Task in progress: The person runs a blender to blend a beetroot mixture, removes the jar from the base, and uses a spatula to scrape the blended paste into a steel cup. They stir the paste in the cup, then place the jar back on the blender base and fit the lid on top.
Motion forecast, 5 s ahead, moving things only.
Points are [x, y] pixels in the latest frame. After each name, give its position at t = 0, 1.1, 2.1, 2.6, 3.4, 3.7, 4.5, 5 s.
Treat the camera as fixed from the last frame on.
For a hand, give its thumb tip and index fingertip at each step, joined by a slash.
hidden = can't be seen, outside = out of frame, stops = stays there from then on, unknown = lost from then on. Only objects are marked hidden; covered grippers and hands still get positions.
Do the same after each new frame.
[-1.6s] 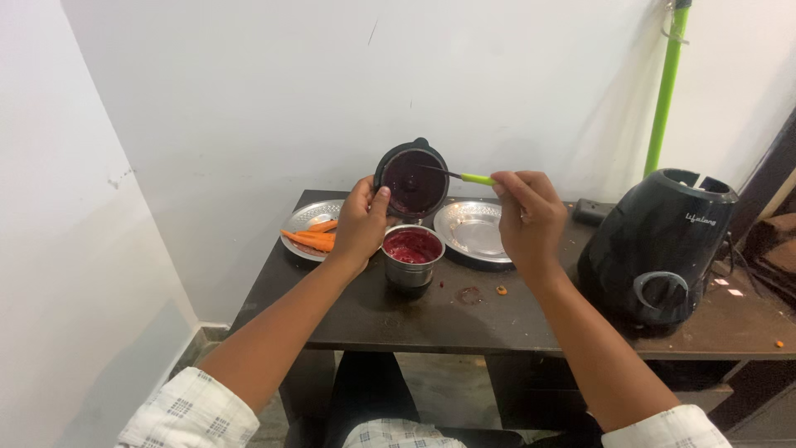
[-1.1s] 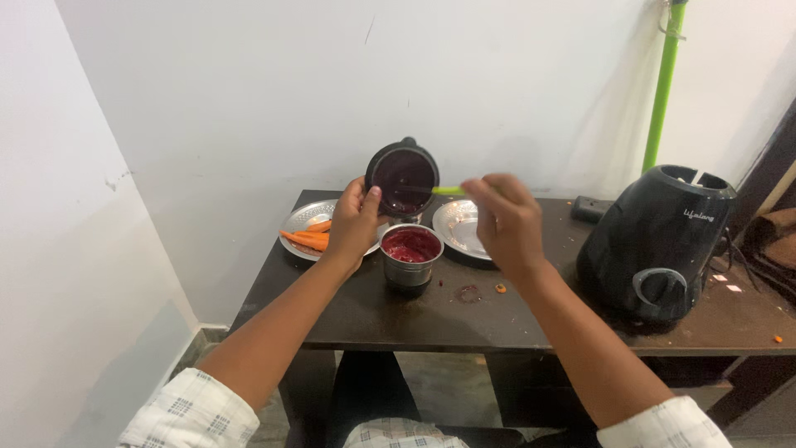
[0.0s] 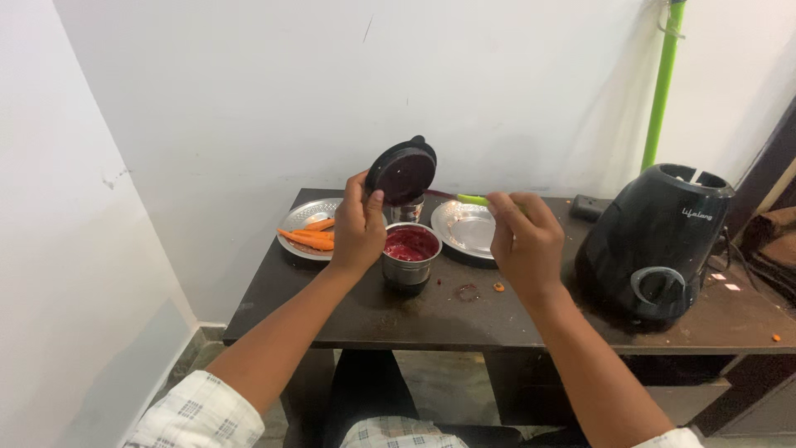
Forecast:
black round jar lid: [402, 173] [419, 184] [417, 183] [416, 183] [419, 179] [419, 180] [417, 179] [402, 170]
green-handled knife: [466, 198] [466, 216] [467, 214] [466, 217] [463, 211] [471, 206] [472, 211] [470, 228]
left hand: [379, 188]/[378, 175] [396, 198]/[397, 171] [392, 196]/[396, 171] [394, 196]/[396, 171] [394, 193]/[396, 169] [394, 197]/[396, 173] [391, 195]/[392, 172] [379, 182]/[378, 170]
right hand: [496, 205]/[489, 197] [493, 220]/[488, 211] [495, 217]/[490, 207] [495, 220]/[489, 212] [491, 217]/[486, 207] [496, 214]/[492, 206] [497, 220]/[493, 211] [495, 231]/[491, 221]

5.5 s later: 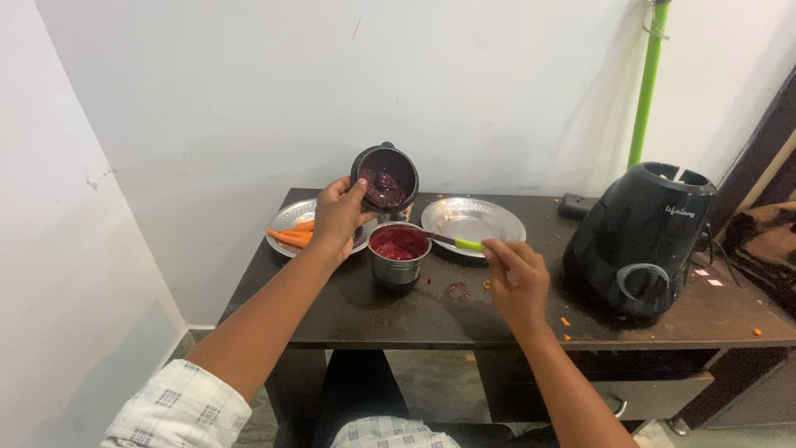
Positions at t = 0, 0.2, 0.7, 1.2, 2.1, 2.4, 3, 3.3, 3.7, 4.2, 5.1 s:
black round jar lid: [386, 178] [389, 183] [483, 247] [512, 289] [533, 297] stops
green-handled knife: [463, 244] [483, 231] [559, 244] [573, 255] [494, 226] [471, 201] [422, 201] [423, 202] [435, 199] [450, 201] [445, 200]
steel blender jar: [398, 255] [398, 255] [398, 255] [398, 255] [398, 255] [403, 252] [420, 264] [420, 264] [423, 264] stops
left hand: [361, 181]/[366, 183] [365, 182]/[373, 186] [465, 225]/[464, 224] [491, 263]/[482, 265] [400, 268]/[339, 217] [425, 277]/[375, 216] [442, 292]/[409, 230] [441, 293]/[412, 231] [448, 292]/[411, 231] [466, 285]/[399, 237] [431, 299]/[426, 242]
right hand: [487, 253]/[485, 242] [510, 246]/[505, 239] [580, 268]/[568, 262] [599, 277]/[587, 271] [529, 238]/[532, 229] [494, 191]/[494, 183] [426, 193]/[424, 187] [421, 191]/[422, 185] [433, 187]/[437, 180] [450, 187]/[453, 180] [445, 190]/[448, 181]

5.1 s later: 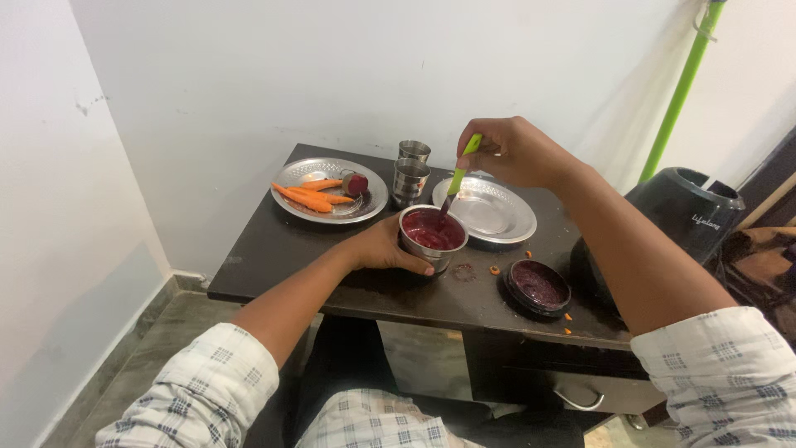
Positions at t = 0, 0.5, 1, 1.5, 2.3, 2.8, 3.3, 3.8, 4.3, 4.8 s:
green-handled knife: [458, 178] [445, 193] [447, 203] [447, 212] [444, 221] [447, 212] [460, 221] [468, 222] stops
steel blender jar: [432, 239] [428, 247] [425, 257] [421, 264] [419, 282] [423, 280] [427, 274] [439, 277] stops
left hand: [429, 276]/[429, 218] [426, 287]/[426, 228] [425, 300]/[422, 237] [418, 310]/[416, 243] [419, 332]/[412, 260] [423, 332]/[416, 260] [432, 324]/[421, 252] [446, 336]/[414, 250] [413, 321]/[450, 262] [439, 332]/[431, 252]
right hand: [460, 167]/[464, 158] [446, 179]/[445, 170] [448, 191]/[447, 182] [450, 201]/[452, 191] [448, 217]/[446, 208] [450, 202]/[449, 196] [465, 211]/[467, 205] [471, 210]/[475, 204] [468, 211]/[472, 205] [474, 215]/[474, 208]

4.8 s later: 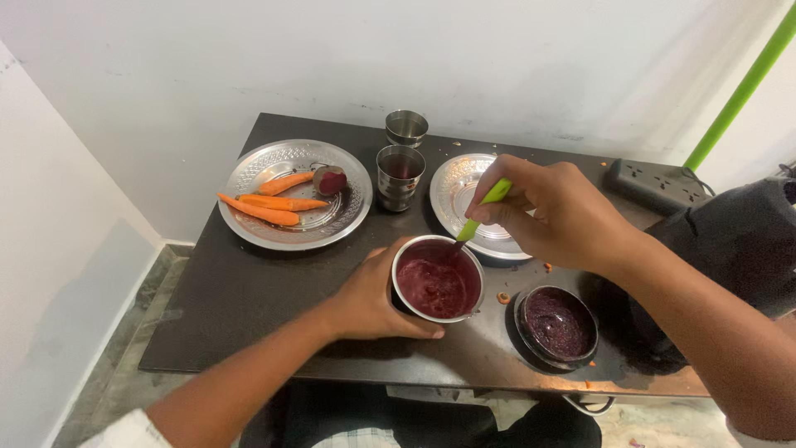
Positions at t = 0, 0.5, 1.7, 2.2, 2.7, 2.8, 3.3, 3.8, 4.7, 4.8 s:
green-handled knife: [471, 227] [470, 224] [476, 231] [475, 227] [482, 230] [482, 232] [475, 229] [474, 226] [509, 262] [511, 269]
steel blender jar: [437, 281] [435, 279] [442, 287] [444, 286] [451, 292] [451, 294] [442, 288] [445, 284] [452, 288] [452, 289]
left hand: [437, 340]/[431, 242] [436, 345]/[403, 232] [461, 343]/[424, 252] [387, 330]/[440, 250] [411, 334]/[464, 262] [420, 344]/[462, 261] [464, 348]/[418, 252] [402, 335]/[440, 224] [478, 339]/[425, 253] [478, 340]/[425, 254]
right hand: [480, 214]/[481, 203] [476, 213]/[479, 202] [487, 217]/[487, 203] [481, 214]/[485, 204] [486, 217]/[489, 204] [487, 219]/[490, 202] [485, 215]/[484, 199] [482, 214]/[483, 201] [514, 247]/[528, 232] [518, 255]/[531, 241]

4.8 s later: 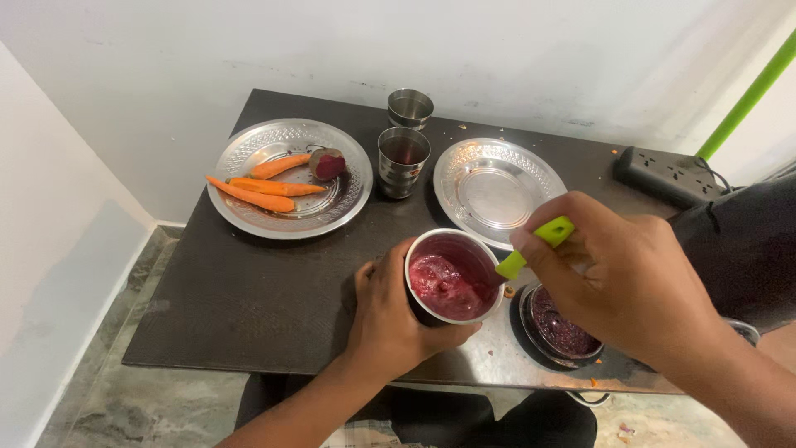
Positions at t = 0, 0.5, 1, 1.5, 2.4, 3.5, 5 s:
green-handled knife: [516, 260] [539, 247] [529, 303] [543, 282] [447, 194] [432, 190] [501, 193]
steel blender jar: [453, 279] [456, 279] [457, 279] [453, 266] [447, 221] [442, 223] [444, 227]
left hand: [479, 331]/[426, 242] [481, 333]/[425, 240] [480, 335]/[423, 241] [477, 316]/[422, 228] [469, 259]/[427, 182] [459, 263]/[429, 185] [443, 263]/[451, 142]
right hand: [524, 246]/[538, 231] [603, 246]/[615, 226] [578, 332]/[591, 320] [590, 308]/[600, 301] [444, 180]/[451, 159] [427, 174]/[430, 161] [506, 182]/[505, 174]

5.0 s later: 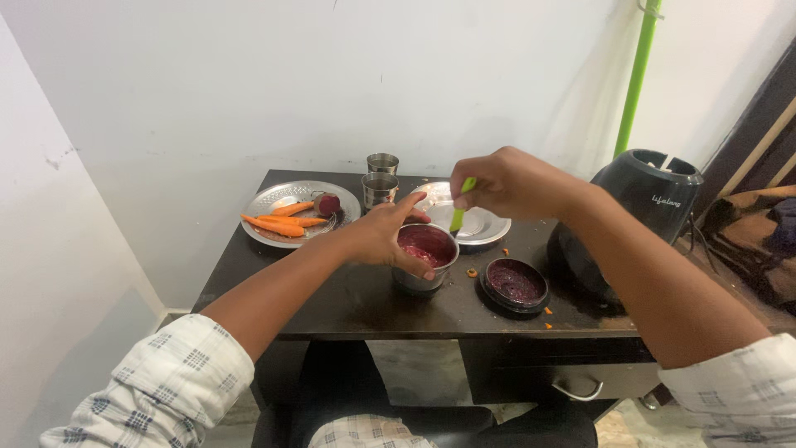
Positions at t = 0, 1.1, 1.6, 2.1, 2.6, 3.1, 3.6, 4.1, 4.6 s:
green-handled knife: [459, 215] [438, 200] [452, 203] [461, 195] [472, 256] [487, 239] [496, 233] [485, 241] [488, 233]
left hand: [426, 283]/[420, 194] [425, 279]/[409, 196] [434, 276]/[401, 187] [449, 274]/[388, 196] [431, 284]/[379, 210] [431, 282]/[377, 206] [429, 284]/[376, 211] stops
right hand: [461, 206]/[459, 201] [444, 184]/[437, 177] [453, 188]/[452, 182] [469, 179]/[470, 174] [507, 261]/[508, 247] [520, 242]/[522, 233] [524, 241]/[525, 232] [518, 242]/[520, 233] [527, 229]/[528, 224]

